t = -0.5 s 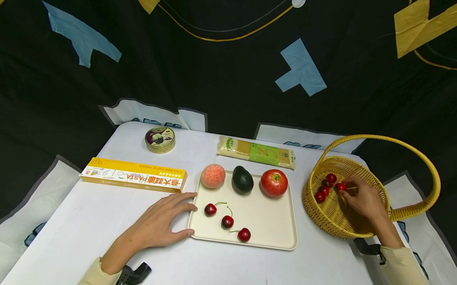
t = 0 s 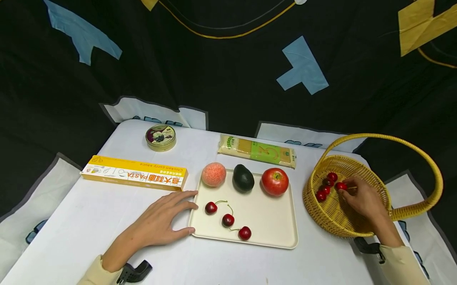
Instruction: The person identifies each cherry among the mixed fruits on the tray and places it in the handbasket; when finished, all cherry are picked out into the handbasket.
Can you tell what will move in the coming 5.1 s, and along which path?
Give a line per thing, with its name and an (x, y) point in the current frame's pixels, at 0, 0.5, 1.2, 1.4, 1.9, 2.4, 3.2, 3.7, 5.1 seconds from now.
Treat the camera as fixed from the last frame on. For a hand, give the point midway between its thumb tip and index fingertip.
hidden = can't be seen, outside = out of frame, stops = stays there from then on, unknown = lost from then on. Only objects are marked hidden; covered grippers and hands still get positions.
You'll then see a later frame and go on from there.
red cherry: (245, 233) (245, 233) (245, 233) (245, 233) (245, 233) (245, 233) (245, 233) (245, 232) (286, 202)
right hand: (335, 188) (337, 181) (312, 179) (298, 182) (272, 194) (253, 207) (238, 227) (237, 231) (278, 204)

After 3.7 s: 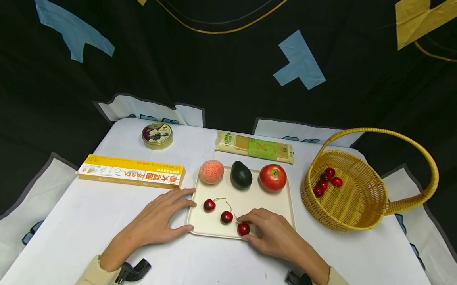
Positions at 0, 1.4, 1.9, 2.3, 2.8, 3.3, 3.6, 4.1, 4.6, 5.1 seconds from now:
red cherry: (243, 229) (284, 198) (308, 189) (323, 184) (330, 183) (333, 186) stops
right hand: (236, 228) (276, 201) (299, 192) (314, 186) (322, 184) (325, 186) (326, 188) (328, 189) (328, 188) (326, 184)

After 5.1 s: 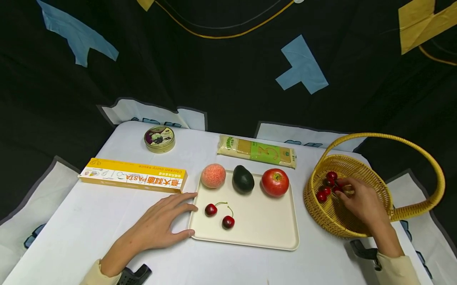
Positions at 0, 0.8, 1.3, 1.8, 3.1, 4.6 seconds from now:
dark red cherry: (228, 222) (228, 222) (228, 222) (228, 222) (229, 223) (266, 212)
right hand: (329, 189) (295, 178) (263, 184) (236, 200) (219, 226) (256, 214)

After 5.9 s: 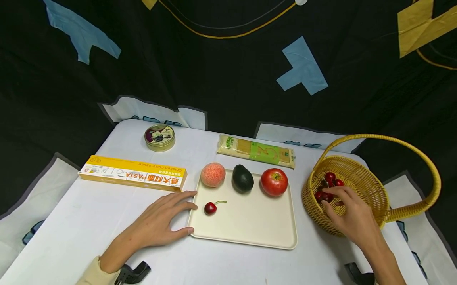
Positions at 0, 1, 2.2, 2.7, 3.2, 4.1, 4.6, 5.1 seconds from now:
right hand: (317, 198) (325, 198) (326, 198) (326, 195) (316, 187) (281, 179) (253, 179) (228, 187)

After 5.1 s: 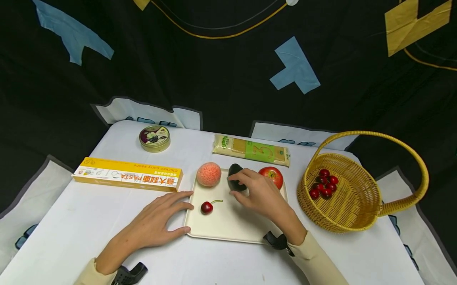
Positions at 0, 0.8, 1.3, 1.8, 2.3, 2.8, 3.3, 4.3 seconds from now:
red cherry: (206, 208) (206, 208) (206, 209) (209, 212) (214, 211) (223, 210) (252, 199) (310, 191)
right hand: (224, 186) (205, 207) (203, 211) (205, 211) (210, 211) (219, 211) (247, 201) (303, 191)

